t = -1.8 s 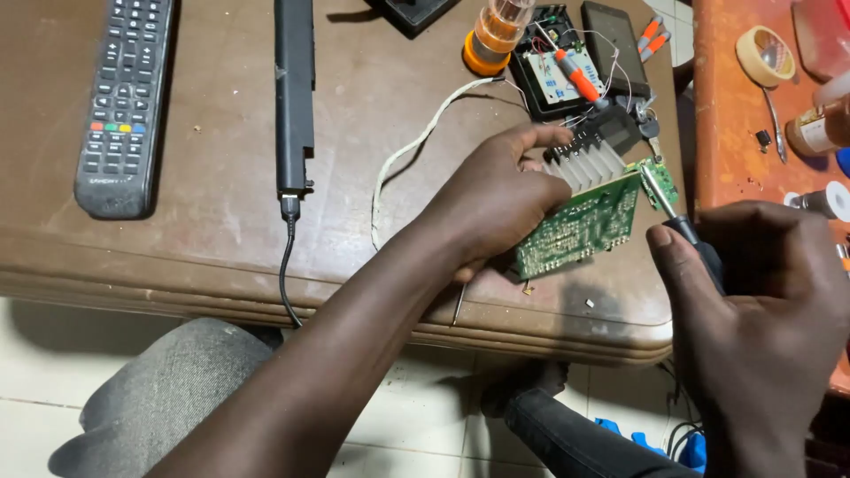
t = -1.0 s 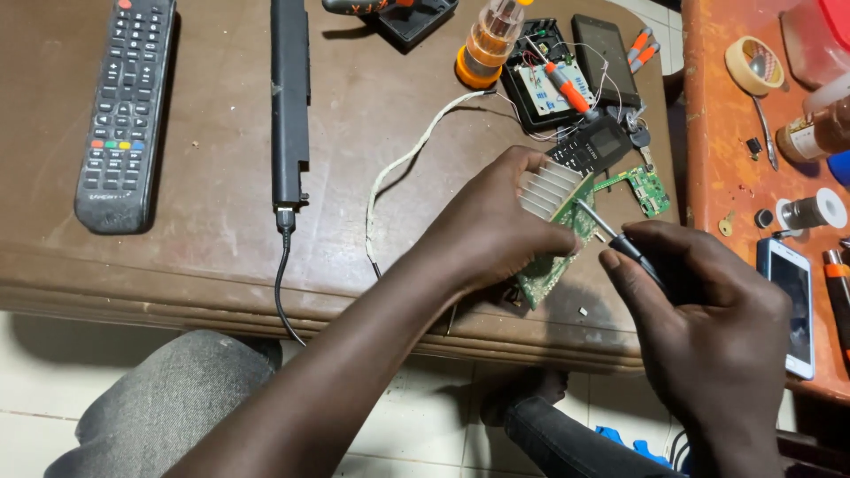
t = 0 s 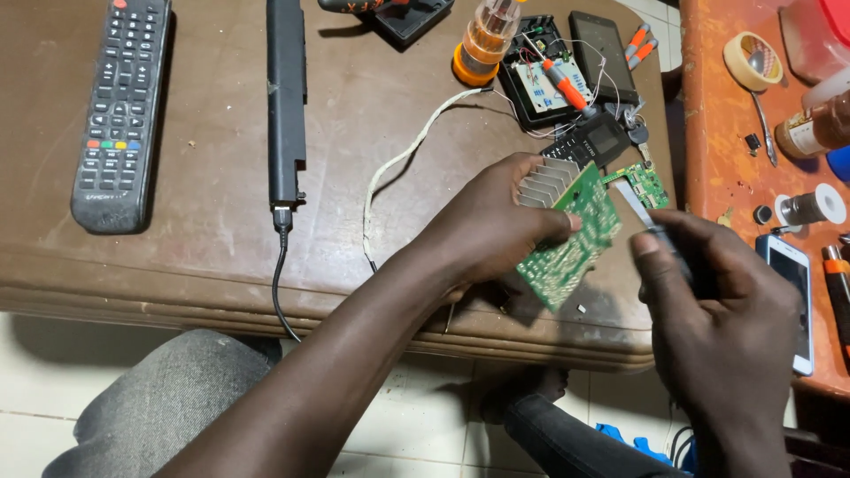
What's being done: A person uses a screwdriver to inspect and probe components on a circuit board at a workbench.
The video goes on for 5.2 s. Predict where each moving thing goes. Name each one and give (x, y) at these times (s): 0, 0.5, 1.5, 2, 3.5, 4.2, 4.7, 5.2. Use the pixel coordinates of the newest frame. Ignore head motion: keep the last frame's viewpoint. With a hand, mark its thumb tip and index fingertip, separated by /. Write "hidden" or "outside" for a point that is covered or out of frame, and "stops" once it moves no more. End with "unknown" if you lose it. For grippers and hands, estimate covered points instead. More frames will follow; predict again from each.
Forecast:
green circuit board with heatsink: (568, 239) (603, 242) (622, 245) (613, 245) (581, 204) (581, 184) (575, 168) (583, 159)
black-handled screwdriver: (657, 236) (701, 240) (739, 240) (734, 233) (663, 233) (660, 233) (643, 233) (615, 248)
left hand: (576, 219)/(574, 181) (600, 184)/(610, 170) (601, 229)/(599, 199) (589, 233)/(608, 228) (571, 208)/(574, 156) (581, 206)/(572, 148) (573, 207)/(570, 141) (539, 198)/(580, 139)
right hand: (645, 238)/(652, 216) (600, 255)/(672, 226) (619, 259)/(689, 230) (611, 260)/(684, 223) (651, 242)/(663, 232) (654, 245)/(687, 220) (630, 233)/(651, 224) (641, 246)/(592, 276)

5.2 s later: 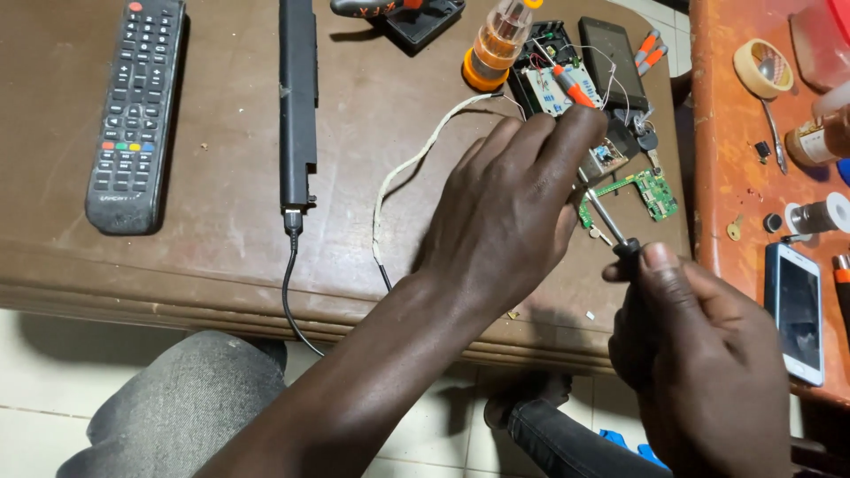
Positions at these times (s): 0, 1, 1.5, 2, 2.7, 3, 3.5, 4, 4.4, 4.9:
green circuit board with heatsink: (598, 162) (599, 182) (580, 170) (581, 175) (581, 170) (579, 165) (592, 168) (594, 173) (599, 178) (607, 190)
black-handled screwdriver: (628, 252) (632, 271) (633, 243) (617, 246) (631, 242) (636, 235) (619, 251) (615, 251) (631, 258) (617, 278)
left hand: (551, 201)/(595, 142) (555, 198)/(605, 146) (575, 207)/(572, 128) (573, 211)/(569, 143) (564, 209)/(559, 150) (566, 201)/(562, 130) (536, 176)/(574, 136) (568, 167)/(582, 144) (556, 175)/(587, 146) (596, 166)/(604, 151)
right hand: (655, 250)/(605, 280) (606, 266)/(626, 258) (623, 235)/(642, 247) (637, 245)/(655, 253) (674, 231)/(653, 235) (627, 243)/(667, 239) (651, 247)/(588, 275) (642, 240)/(597, 293) (609, 247)/(643, 254) (632, 247)/(593, 288)

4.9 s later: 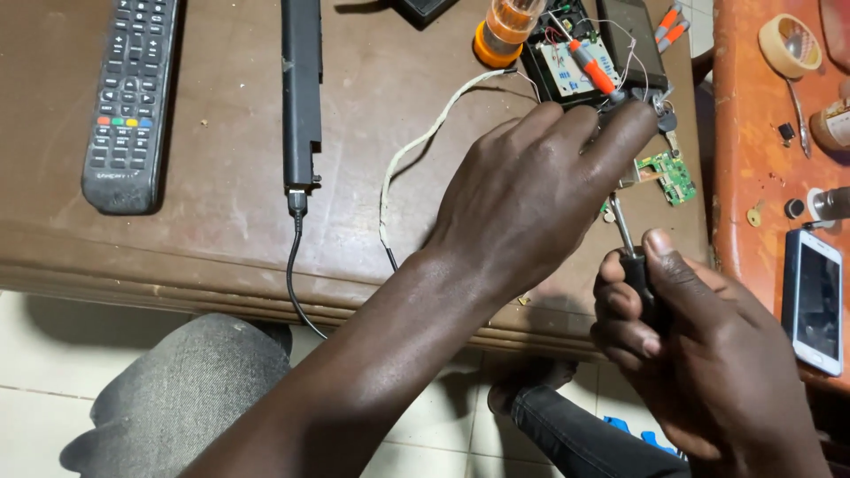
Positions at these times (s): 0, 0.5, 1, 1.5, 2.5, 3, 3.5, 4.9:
black-handled screwdriver: (635, 268) (626, 248) (647, 242) (644, 258) (631, 249) (632, 246) (626, 236) (635, 241)
left hand: (617, 149)/(627, 132) (594, 161)/(612, 138) (582, 157)/(616, 120) (611, 156)/(626, 133) (580, 161)/(618, 134) (585, 161)/(617, 140) (596, 156)/(616, 136) (594, 151)/(619, 143)
right hand: (652, 236)/(609, 278) (644, 230)/(596, 269) (626, 231)/(668, 243) (613, 251)/(638, 254) (652, 224)/(594, 280) (652, 233)/(609, 281) (641, 231)/(606, 284) (653, 226)/(617, 277)

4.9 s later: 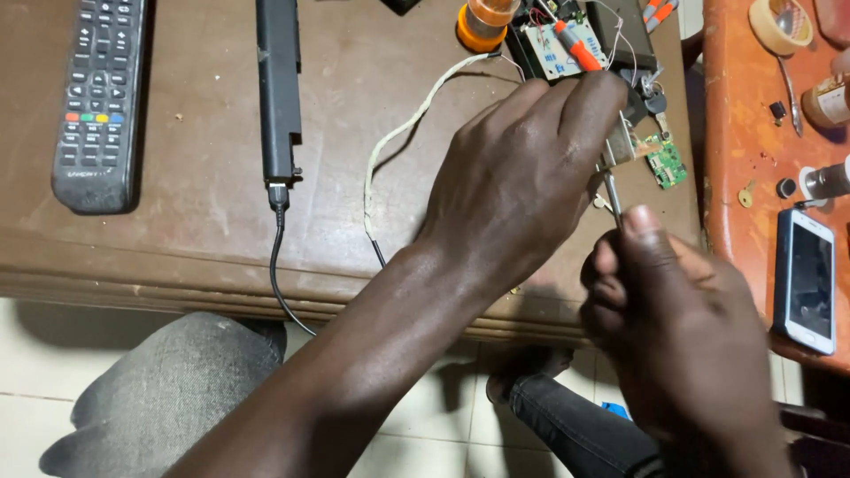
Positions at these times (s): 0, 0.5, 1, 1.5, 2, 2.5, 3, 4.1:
green circuit board with heatsink: (618, 146) (610, 144) (621, 145) (606, 146) (586, 119) (595, 167) (639, 176) (671, 159)
black-handled screwdriver: (620, 227) (636, 242) (621, 232) (617, 212) (623, 248) (714, 241) (753, 245) (812, 250)
left hand: (574, 137)/(598, 128) (547, 175)/(591, 123) (581, 161)/(611, 111) (561, 168)/(583, 128) (587, 158)/(567, 70) (597, 99)/(582, 111) (599, 95)/(620, 105) (630, 171)/(627, 116)
right hand: (637, 211)/(603, 264) (604, 224)/(640, 244) (632, 223)/(587, 265) (618, 209)/(626, 234) (646, 204)/(586, 244) (653, 215)/(685, 236) (661, 227)/(725, 248) (698, 225)/(781, 241)

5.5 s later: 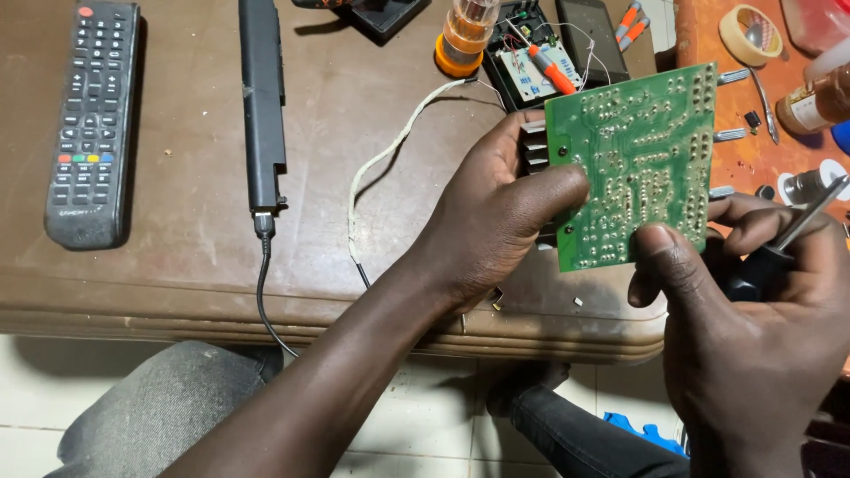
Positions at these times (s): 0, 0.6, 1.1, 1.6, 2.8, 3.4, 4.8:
green circuit board with heatsink: (630, 170) (644, 169) (650, 170) (646, 191) (598, 239) (548, 224) (510, 149)
black-handled screwdriver: (769, 256) (781, 252) (778, 252) (755, 237) (736, 279) (686, 264) hidden
left hand: (578, 185)/(597, 137) (593, 200)/(607, 133) (592, 200)/(610, 126) (511, 50)/(624, 96) (579, 194)/(588, 165) (541, 176)/(548, 159) (470, 116)/(488, 77)
right hand: (657, 230)/(732, 255) (680, 229)/(751, 245) (683, 227)/(748, 238) (717, 233)/(744, 313) (657, 262)/(681, 237) (642, 259)/(649, 244) (579, 249)/(582, 229)

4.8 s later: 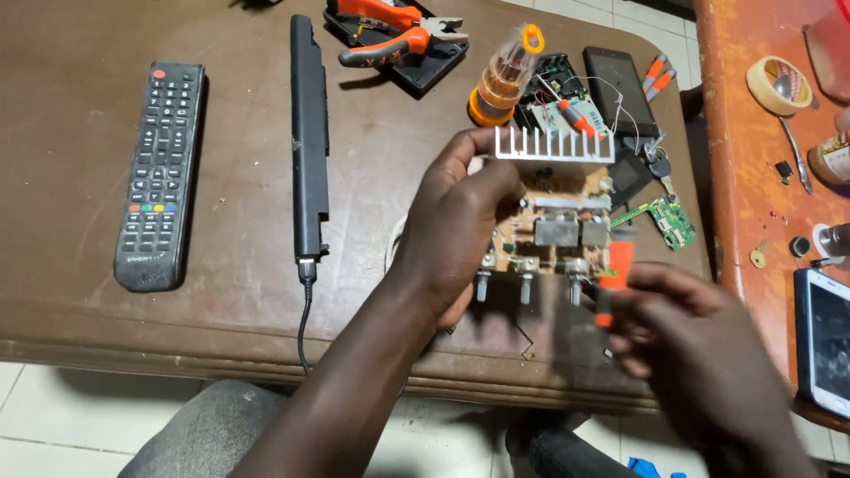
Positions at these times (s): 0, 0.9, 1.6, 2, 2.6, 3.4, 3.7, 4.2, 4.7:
green circuit board with heatsink: (551, 212) (623, 284) (619, 277) (619, 273) (619, 274) (618, 276) stops
orange and grey precision screwdriver: (615, 276) (756, 333) (738, 330) (724, 335) (718, 331) stops
left hand: (515, 183)/(530, 143) (591, 246)/(612, 217) (587, 250)/(608, 214) (590, 253)/(606, 208) (593, 253)/(608, 208) (594, 255)/(602, 211) (593, 254)/(607, 211) (595, 256)/(605, 213) (600, 255)/(603, 218)
right hand: (614, 302)/(616, 281) (714, 327)/(749, 321) (710, 331)/(752, 317) (688, 342)/(724, 316) (683, 336)/(727, 315) (689, 337)/(725, 317) stops

